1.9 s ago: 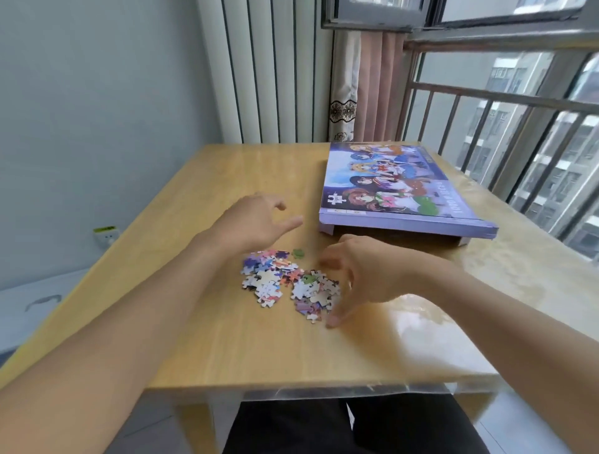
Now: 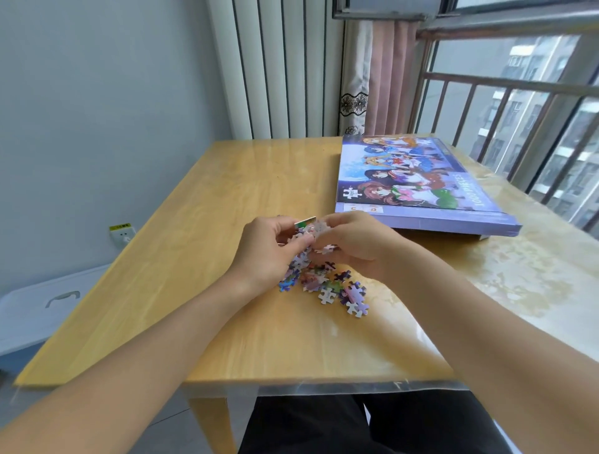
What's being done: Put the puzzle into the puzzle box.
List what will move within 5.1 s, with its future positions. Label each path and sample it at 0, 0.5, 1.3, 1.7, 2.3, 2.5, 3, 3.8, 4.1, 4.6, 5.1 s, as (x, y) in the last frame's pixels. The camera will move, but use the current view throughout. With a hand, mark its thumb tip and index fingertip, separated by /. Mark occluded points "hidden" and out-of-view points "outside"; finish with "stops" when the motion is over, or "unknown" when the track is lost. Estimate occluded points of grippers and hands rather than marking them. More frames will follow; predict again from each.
purple puzzle box: (410, 183) (410, 183) (410, 183) (429, 169) (445, 142) (444, 142) (444, 110) (406, 181) (402, 184) stops
handful of puzzle pieces: (314, 236) (348, 249) (383, 260) (411, 218) (413, 162) hidden hidden hidden hidden hidden hidden
pile of colorful puzzle pieces: (326, 284) (326, 284) (326, 284) (326, 284) (326, 284) (326, 284) (326, 284) (309, 268) (286, 265) (281, 267) (308, 273)
left hand: (309, 234)/(313, 232) (348, 234)/(351, 236) (347, 232)/(356, 186) (371, 158)/(372, 161) (384, 107)/(387, 109) (384, 102)/(390, 103) (376, 67)/(381, 70) (333, 199)/(334, 198) (272, 213)/(265, 195) (261, 240)/(282, 222) (300, 284)/(273, 254)

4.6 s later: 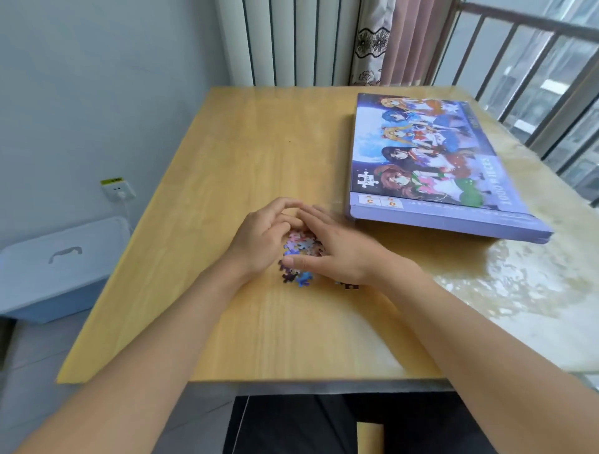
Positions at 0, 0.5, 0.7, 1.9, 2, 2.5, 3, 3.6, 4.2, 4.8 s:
purple puzzle box: (431, 164) (431, 164) (431, 164) (431, 164) (431, 164) (431, 164) (431, 164) (431, 164) (466, 139) (482, 135)
handful of puzzle pieces: hidden hidden hidden (321, 266) (321, 267) (321, 251) (338, 251) (385, 251) (446, 189) (455, 160)
pile of colorful puzzle pieces: (302, 255) (332, 265) (333, 263) (330, 282) (331, 284) (341, 282) stops
left hand: (281, 226)/(303, 206) (325, 276)/(295, 241) (310, 264)/(305, 237) (311, 282)/(308, 268) (311, 279)/(309, 269) (320, 262)/(316, 248) (334, 241)/(328, 219) (364, 224)/(364, 223) (405, 112)/(402, 116) (415, 107)/(416, 113)
right hand: (283, 260)/(299, 209) (338, 307)/(380, 266) (322, 302)/(356, 252) (333, 298)/(318, 252) (330, 296)/(316, 255) (323, 274)/(323, 254) (318, 232)/(324, 240) (376, 231)/(370, 240) (456, 175)/(430, 179) (501, 141)/(481, 128)

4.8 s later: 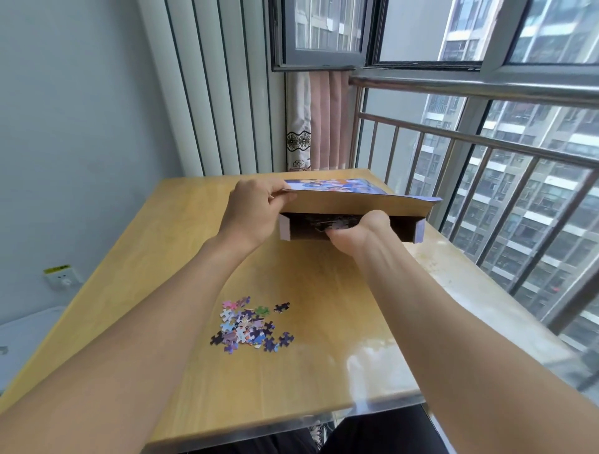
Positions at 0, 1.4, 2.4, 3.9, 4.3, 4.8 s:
purple puzzle box: (351, 206) (329, 230) stops
pile of colorful puzzle pieces: (248, 328) (241, 331) (254, 338) (211, 311) (198, 309) (198, 314)
left hand: (292, 191)/(294, 195) (211, 327)/(230, 290) (205, 277)/(227, 275) (196, 288)/(223, 283) (197, 288)/(205, 279) (191, 290)/(206, 280)
right hand: (361, 209)/(350, 201) (235, 355)/(237, 299) (241, 297)/(241, 295) (209, 306)/(210, 293) (241, 320)/(245, 301) (249, 314)/(248, 307)

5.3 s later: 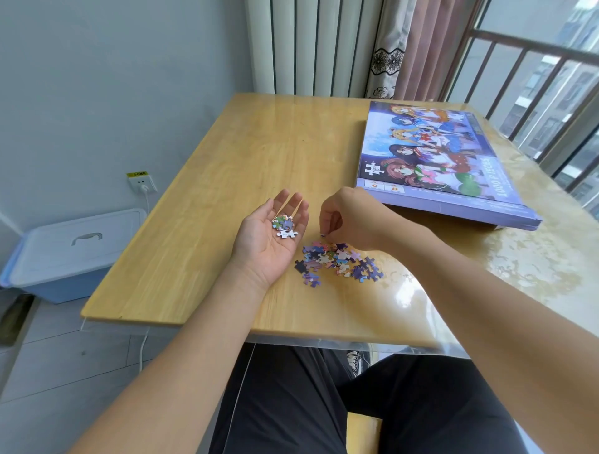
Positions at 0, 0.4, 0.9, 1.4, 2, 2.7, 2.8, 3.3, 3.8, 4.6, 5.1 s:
right hand: (334, 235)/(327, 234) (320, 238)/(326, 228) (324, 237)/(322, 232) (325, 236)/(320, 222) (374, 284)/(367, 257) (376, 284)/(373, 261) (377, 284)/(363, 256) (375, 282)/(373, 272) (375, 282)/(367, 270) (375, 276)/(374, 271) (325, 228)/(328, 218)

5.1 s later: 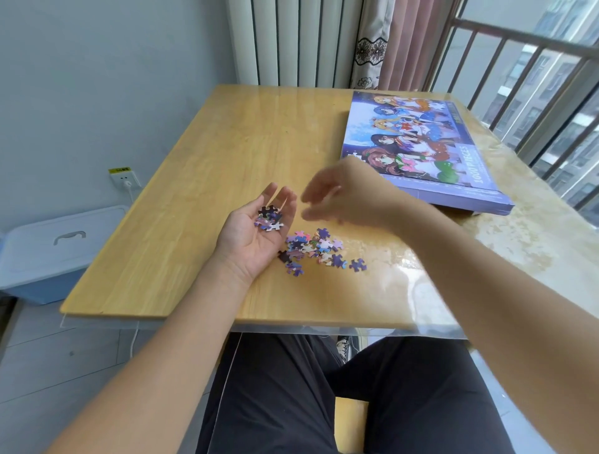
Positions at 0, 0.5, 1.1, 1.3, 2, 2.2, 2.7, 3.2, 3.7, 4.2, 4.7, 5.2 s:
right hand: (306, 217)/(309, 207) (356, 273)/(355, 261) (355, 271)/(351, 262) (356, 272)/(354, 261) (331, 274)/(319, 222) (316, 265)/(308, 237) (327, 241)/(320, 234) (338, 264)/(323, 234) (332, 273)/(332, 247) (322, 275)/(333, 255) (323, 272)/(329, 252) (325, 274)/(323, 253)

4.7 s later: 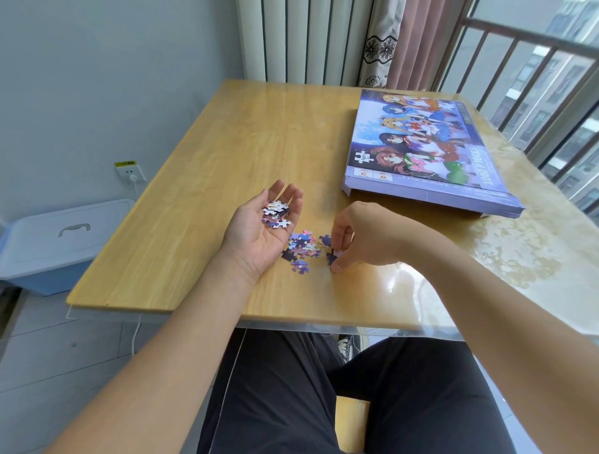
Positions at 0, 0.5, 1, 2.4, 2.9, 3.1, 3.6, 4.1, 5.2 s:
pile of colorful puzzle pieces: (276, 214) (276, 215) (276, 214) (275, 214) (276, 213) (276, 215) (269, 211) (288, 209) (280, 212)
left hand: (272, 190)/(289, 183) (271, 190)/(289, 184) (271, 191)/(289, 183) (268, 190)/(285, 183) (269, 191)/(288, 183) (270, 190)/(287, 184) (266, 190)/(281, 180) (284, 189)/(302, 180) (284, 187)/(292, 182)
right hand: (328, 271)/(335, 251) (330, 272)/(329, 251) (331, 271)/(328, 257) (323, 248)/(322, 239) (321, 240)/(316, 227) (285, 206)/(286, 192) (294, 261)/(289, 236) (334, 251)/(335, 239) (356, 262)/(355, 250)

